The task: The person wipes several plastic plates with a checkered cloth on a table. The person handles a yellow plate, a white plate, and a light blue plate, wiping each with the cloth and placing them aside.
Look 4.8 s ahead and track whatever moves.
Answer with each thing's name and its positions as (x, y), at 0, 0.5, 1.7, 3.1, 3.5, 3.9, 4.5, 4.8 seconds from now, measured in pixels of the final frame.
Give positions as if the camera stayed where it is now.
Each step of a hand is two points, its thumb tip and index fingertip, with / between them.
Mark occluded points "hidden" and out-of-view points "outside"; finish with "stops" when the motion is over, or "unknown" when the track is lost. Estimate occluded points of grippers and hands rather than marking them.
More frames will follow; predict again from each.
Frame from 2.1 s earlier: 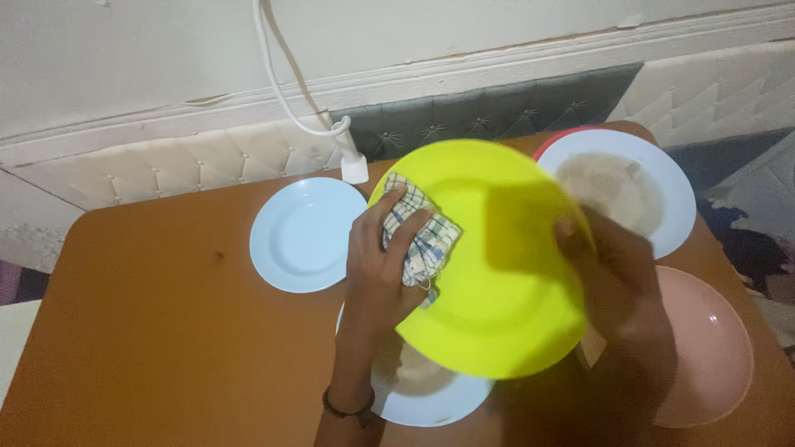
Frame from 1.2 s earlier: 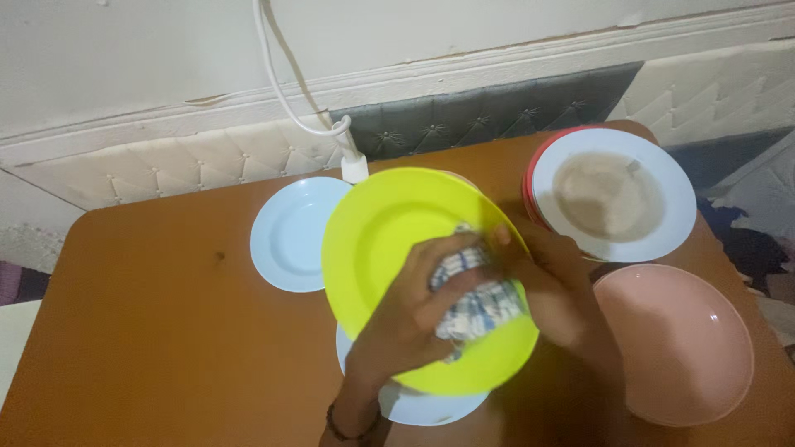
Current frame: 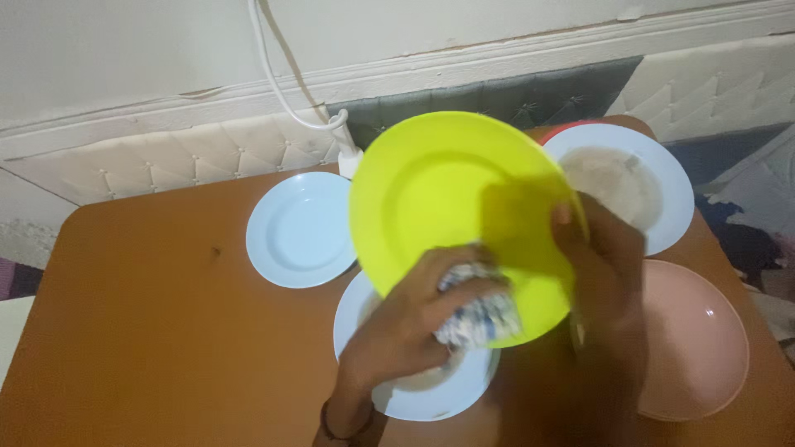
yellow plastic plate: (467, 228) (474, 247) (447, 283) (449, 241) (481, 216) (520, 261) (642, 168) (599, 174)
checkered cloth: (477, 305) (419, 249) (455, 273) (458, 272) (325, 253) (372, 311) (588, 171) (568, 181)
left hand: (453, 347)/(502, 291) (409, 292)/(434, 227) (445, 319)/(475, 259) (456, 311)/(478, 252) (362, 251)/(306, 189) (411, 286)/(392, 225) (616, 162)/(606, 149) (586, 168)/(575, 157)
right hand: (561, 205)/(537, 206) (564, 221)/(538, 215) (511, 247)/(491, 253) (526, 223)/(505, 223) (603, 224)/(580, 200) (668, 242)/(640, 213) (748, 153)/(771, 136) (680, 166)/(698, 152)

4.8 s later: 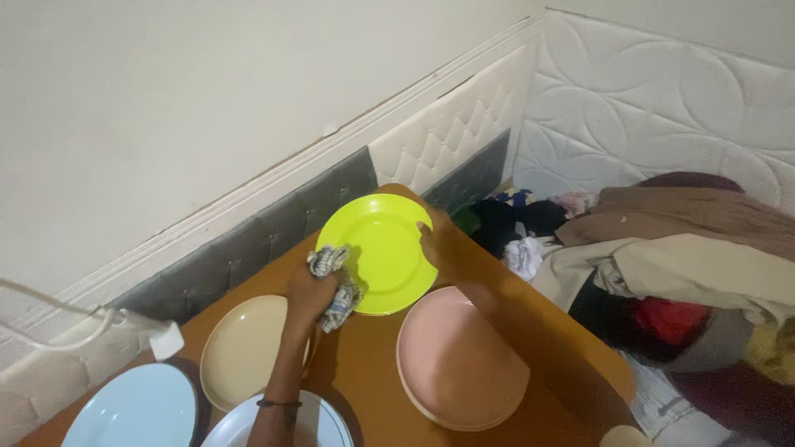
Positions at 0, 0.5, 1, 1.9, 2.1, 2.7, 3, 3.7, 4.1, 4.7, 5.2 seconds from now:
checkered cloth: (334, 286) (278, 302) (235, 348) outside outside outside outside (181, 408) (186, 421) outside outside
white plate with brown center: (280, 433) (280, 433) (280, 433) outside outside outside outside (198, 413) outside (151, 446) (161, 438)
left hand: (338, 270)/(332, 263) (281, 278)/(283, 274) (172, 379)/(202, 370) (220, 436)/(219, 424) (211, 441)/(216, 427) (207, 443)/(206, 433) (200, 438)/(194, 433) (129, 429)/(150, 401) outside outside outside/(150, 435)
right hand: (420, 223)/(425, 208) (346, 275)/(349, 239) (248, 351)/(226, 321) outside/(219, 446) outside/(220, 446) outside outside (203, 430)/(164, 383) outside/(172, 403) outside/(155, 437) outside/(133, 417)

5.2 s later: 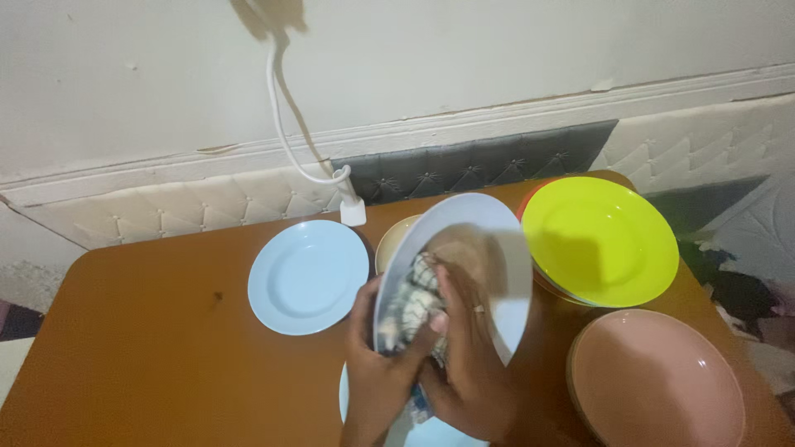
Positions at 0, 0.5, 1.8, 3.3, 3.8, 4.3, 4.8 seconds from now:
checkered cloth: (414, 317) (388, 307) (484, 323) (476, 314) (514, 357) (500, 340) (456, 307)
white plate with brown center: (453, 300) (427, 276) (453, 314) (491, 310) (474, 323) (484, 309) (488, 308)
left hand: (438, 322)/(407, 285) (367, 301)/(346, 267) (495, 360)/(491, 291) (482, 359)/(481, 294) (512, 400)/(531, 337) (492, 378)/(515, 328) (452, 358)/(469, 298)
right hand: (414, 353)/(441, 269) (503, 260)/(524, 221) (520, 270)/(513, 253) (572, 273)/(566, 243) (539, 286)/(538, 261) (557, 278)/(555, 252) (564, 279)/(563, 251)

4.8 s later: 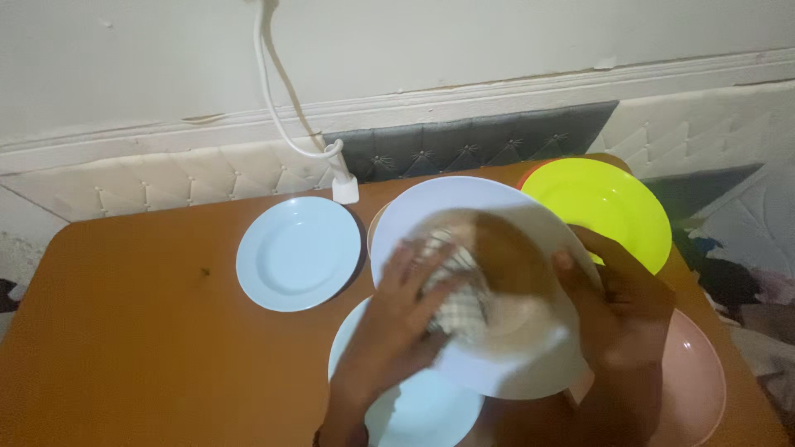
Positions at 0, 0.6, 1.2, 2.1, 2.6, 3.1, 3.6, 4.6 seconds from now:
checkered cloth: (453, 286) (447, 272) (412, 262) (413, 254) (452, 243) (405, 271) (460, 241) (448, 268)
white plate with brown center: (486, 287) (465, 291) (474, 273) (436, 272) (418, 257) (436, 266) (445, 287) (438, 285)
left hand: (447, 336)/(468, 276) (466, 293)/(415, 224) (402, 280)/(359, 219) (410, 297)/(397, 262) (330, 249)/(348, 250) (364, 259)/(380, 251) (375, 277)/(385, 269) (365, 280)/(382, 265)
right hand: (564, 258)/(563, 231) (535, 254)/(534, 225) (561, 241)/(567, 211) (415, 308)/(402, 257) (440, 289)/(436, 242) (421, 315)/(404, 276) (470, 273)/(447, 231) (460, 293)/(446, 245)

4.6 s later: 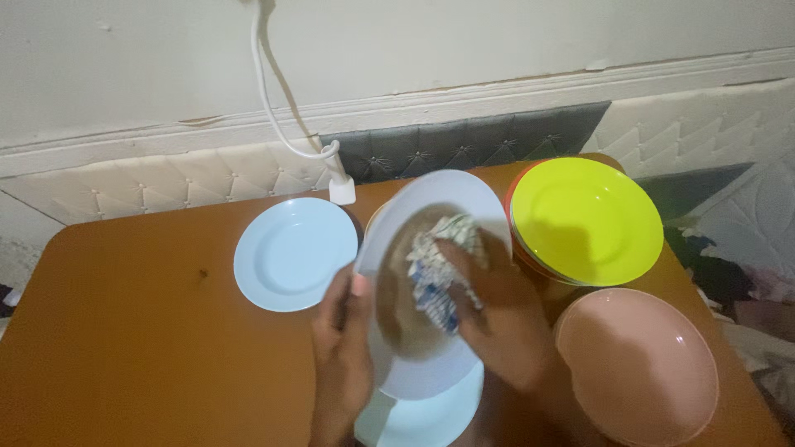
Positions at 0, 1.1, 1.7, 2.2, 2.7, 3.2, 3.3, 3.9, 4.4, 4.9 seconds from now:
checkered cloth: (442, 266) (443, 284) (409, 358) (446, 283) (413, 327) (422, 299) (401, 296) (391, 288) (395, 271) (487, 322)
white plate with brown center: (432, 283) (429, 304) (420, 290) (426, 302) (430, 287) (408, 290) (413, 275) (416, 272) (425, 270) (432, 264)
left hand: (359, 278)/(377, 264) (406, 291)/(409, 267) (351, 279)/(375, 259) (374, 292)/(380, 265) (366, 279)/(387, 266) (320, 264)/(353, 259) (328, 259)/(355, 251) (378, 284)/(360, 249) (366, 267)/(302, 226) (508, 339)/(481, 248)
right hand: (455, 290)/(440, 243) (441, 297)/(448, 252) (419, 369)/(395, 319) (451, 295)/(449, 251) (419, 343)/(404, 294) (430, 320)/(413, 276) (418, 326)/(391, 283) (450, 279)/(478, 215) (493, 233)/(493, 223) (502, 235)/(498, 223)

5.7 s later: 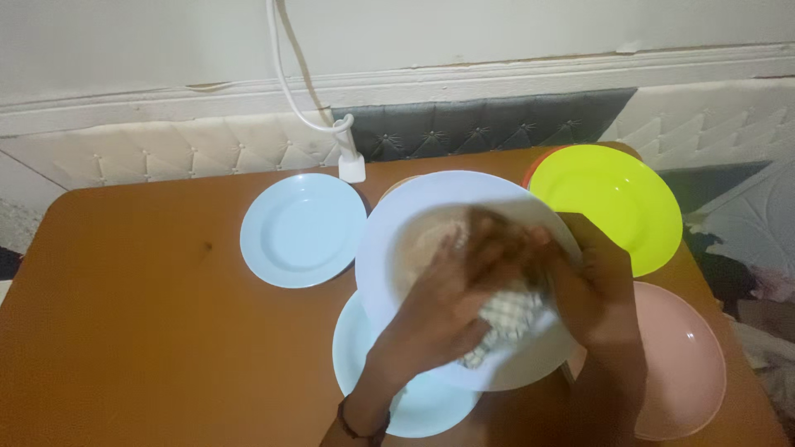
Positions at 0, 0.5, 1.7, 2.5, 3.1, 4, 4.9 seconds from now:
checkered cloth: (503, 310) (465, 300) (483, 301) (434, 259) (426, 258) (480, 293) (481, 294)
white plate with brown center: (470, 279) (493, 258) (477, 276) (481, 254) (482, 257) (479, 260) (464, 276)
left hand: (480, 323)/(521, 253) (461, 329)/(490, 266) (474, 313)/(491, 266) (443, 268)/(424, 218) (422, 275)/(409, 218) (476, 306)/(468, 251) (475, 312)/(471, 256)
right hand: (541, 233)/(528, 225) (570, 221)/(563, 207) (545, 235)/(537, 228) (561, 231)/(556, 218) (565, 232)/(560, 212) (558, 235)/(554, 227) (536, 238)/(532, 229)

